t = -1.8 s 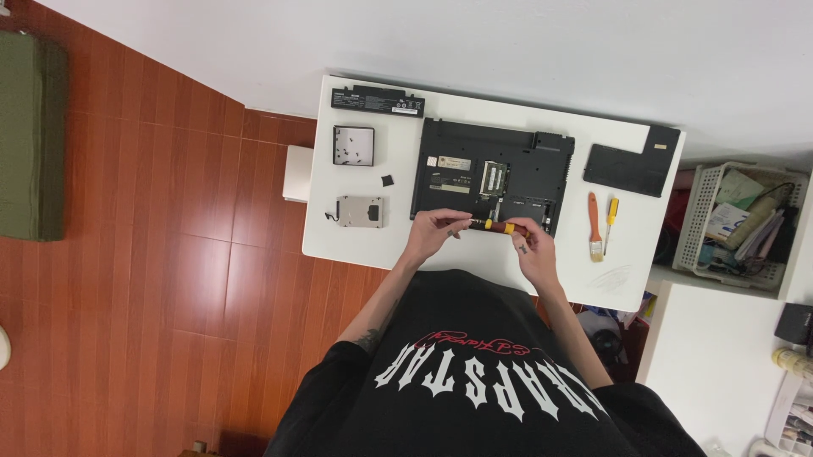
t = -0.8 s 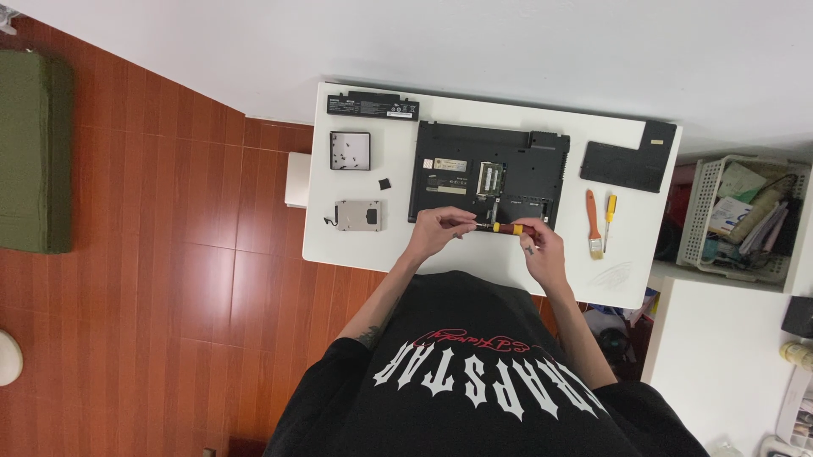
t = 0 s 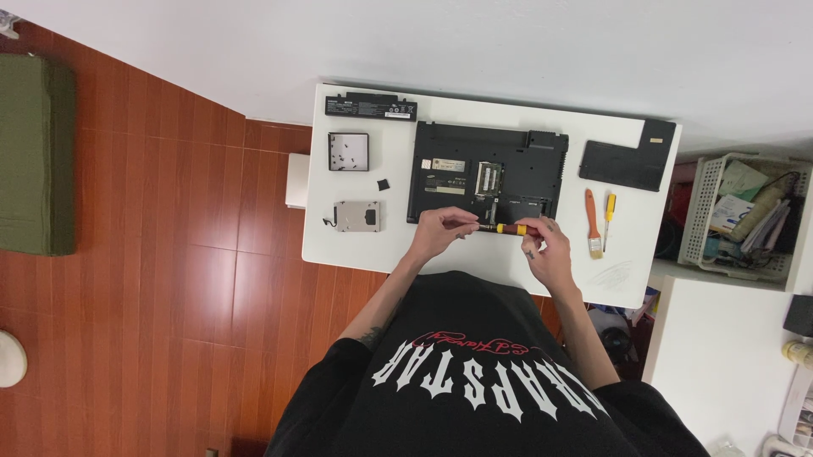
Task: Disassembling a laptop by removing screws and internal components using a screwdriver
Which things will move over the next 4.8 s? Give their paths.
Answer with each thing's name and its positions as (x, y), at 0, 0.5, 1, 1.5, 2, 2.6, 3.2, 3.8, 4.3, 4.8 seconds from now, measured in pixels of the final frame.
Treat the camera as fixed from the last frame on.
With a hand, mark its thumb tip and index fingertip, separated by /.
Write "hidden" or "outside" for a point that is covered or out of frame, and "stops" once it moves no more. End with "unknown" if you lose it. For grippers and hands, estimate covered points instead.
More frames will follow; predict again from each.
red and yellow screwdriver: (507, 228) (511, 229) (526, 197) (562, 142) (553, 138) (543, 136) stops
left hand: (477, 229)/(478, 217) (480, 225)/(488, 215) (492, 200)/(494, 173) (429, 210)/(423, 192) (424, 215)/(416, 197) stops
right hand: (524, 234)/(516, 223) (527, 233)/(522, 224) (542, 203)/(544, 193) (567, 144)/(571, 137) (556, 142)/(558, 133) (548, 137)/(551, 132) (541, 127)/(563, 134) (547, 133)/(557, 123) (538, 129)/(551, 121) (540, 126)/(553, 124)

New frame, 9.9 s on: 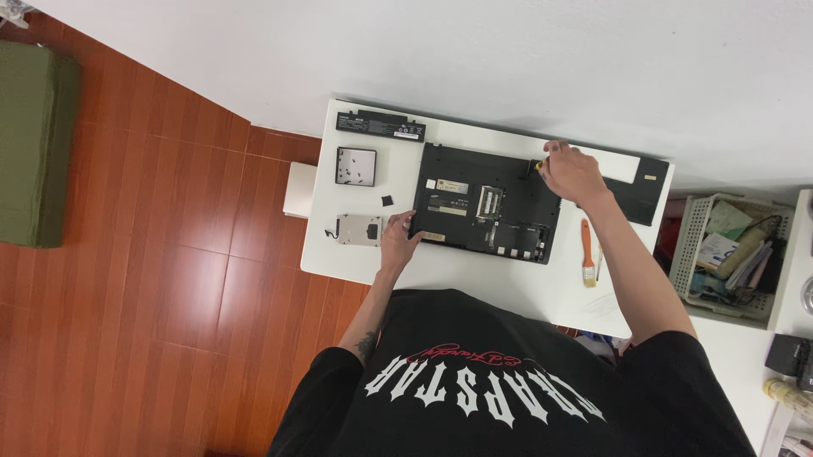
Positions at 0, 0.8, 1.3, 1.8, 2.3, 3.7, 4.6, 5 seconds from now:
red and yellow screwdriver: (541, 165) (542, 164) (539, 165) (541, 165) (543, 164) (547, 163) (520, 203) (519, 217)
left hand: (423, 235)/(413, 214) (422, 235)/(413, 213) (423, 236)/(413, 214) (422, 234)/(413, 213) (423, 235)/(413, 213) (423, 236)/(414, 213) (498, 210)/(496, 190) (489, 218)/(488, 213)
right hand: (545, 165)/(550, 154) (547, 168)/(548, 157) (542, 164)/(551, 159) (546, 162)/(561, 154) (544, 169)/(552, 152) (548, 158)/(562, 164) (535, 194)/(534, 204) (536, 209)/(532, 218)

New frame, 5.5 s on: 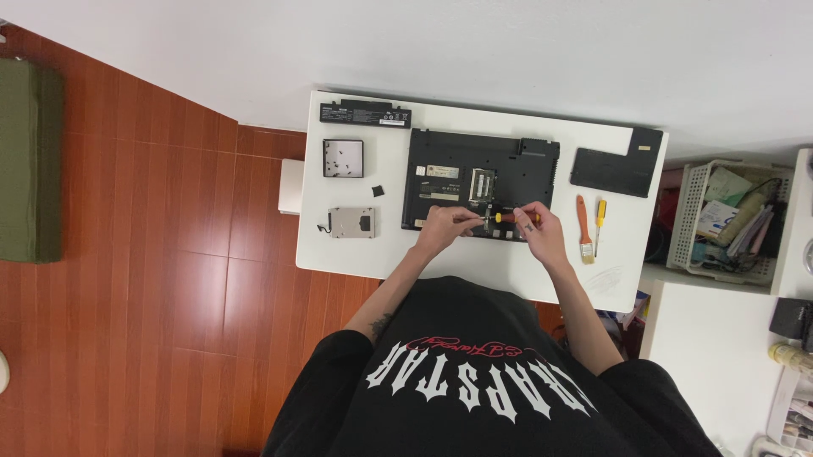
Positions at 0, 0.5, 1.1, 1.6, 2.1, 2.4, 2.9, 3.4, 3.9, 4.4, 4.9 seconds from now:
red and yellow screwdriver: (506, 217) (506, 223) (500, 232) (507, 221) (515, 189) (511, 159) (502, 157) (496, 154) stops
left hand: (478, 222)/(479, 217) (478, 231)/(480, 226) (473, 239)/(475, 235) (477, 223)/(478, 221) (475, 205)/(470, 180) (443, 204)/(438, 190) (421, 212)/(417, 203) (419, 211)/(417, 203) stops
right hand: (516, 210)/(516, 216) (515, 215)/(516, 215) (506, 227)/(507, 221) (518, 218)/(516, 216) (523, 188)/(528, 184) (510, 161)/(517, 156) (501, 162)/(506, 154) (493, 154)/(502, 147) (496, 158)/(503, 146) (489, 151)/(500, 137) (493, 149)/(501, 134)

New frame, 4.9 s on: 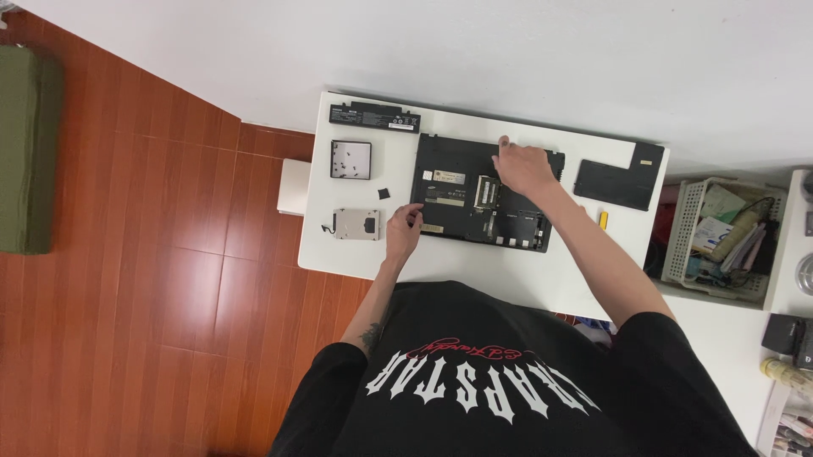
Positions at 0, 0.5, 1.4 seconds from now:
left hand: (418, 215)/(421, 207) (458, 250)/(462, 204) (456, 229)/(464, 204)
right hand: (501, 158)/(509, 143) (497, 155)/(511, 151) (499, 160)/(521, 160)

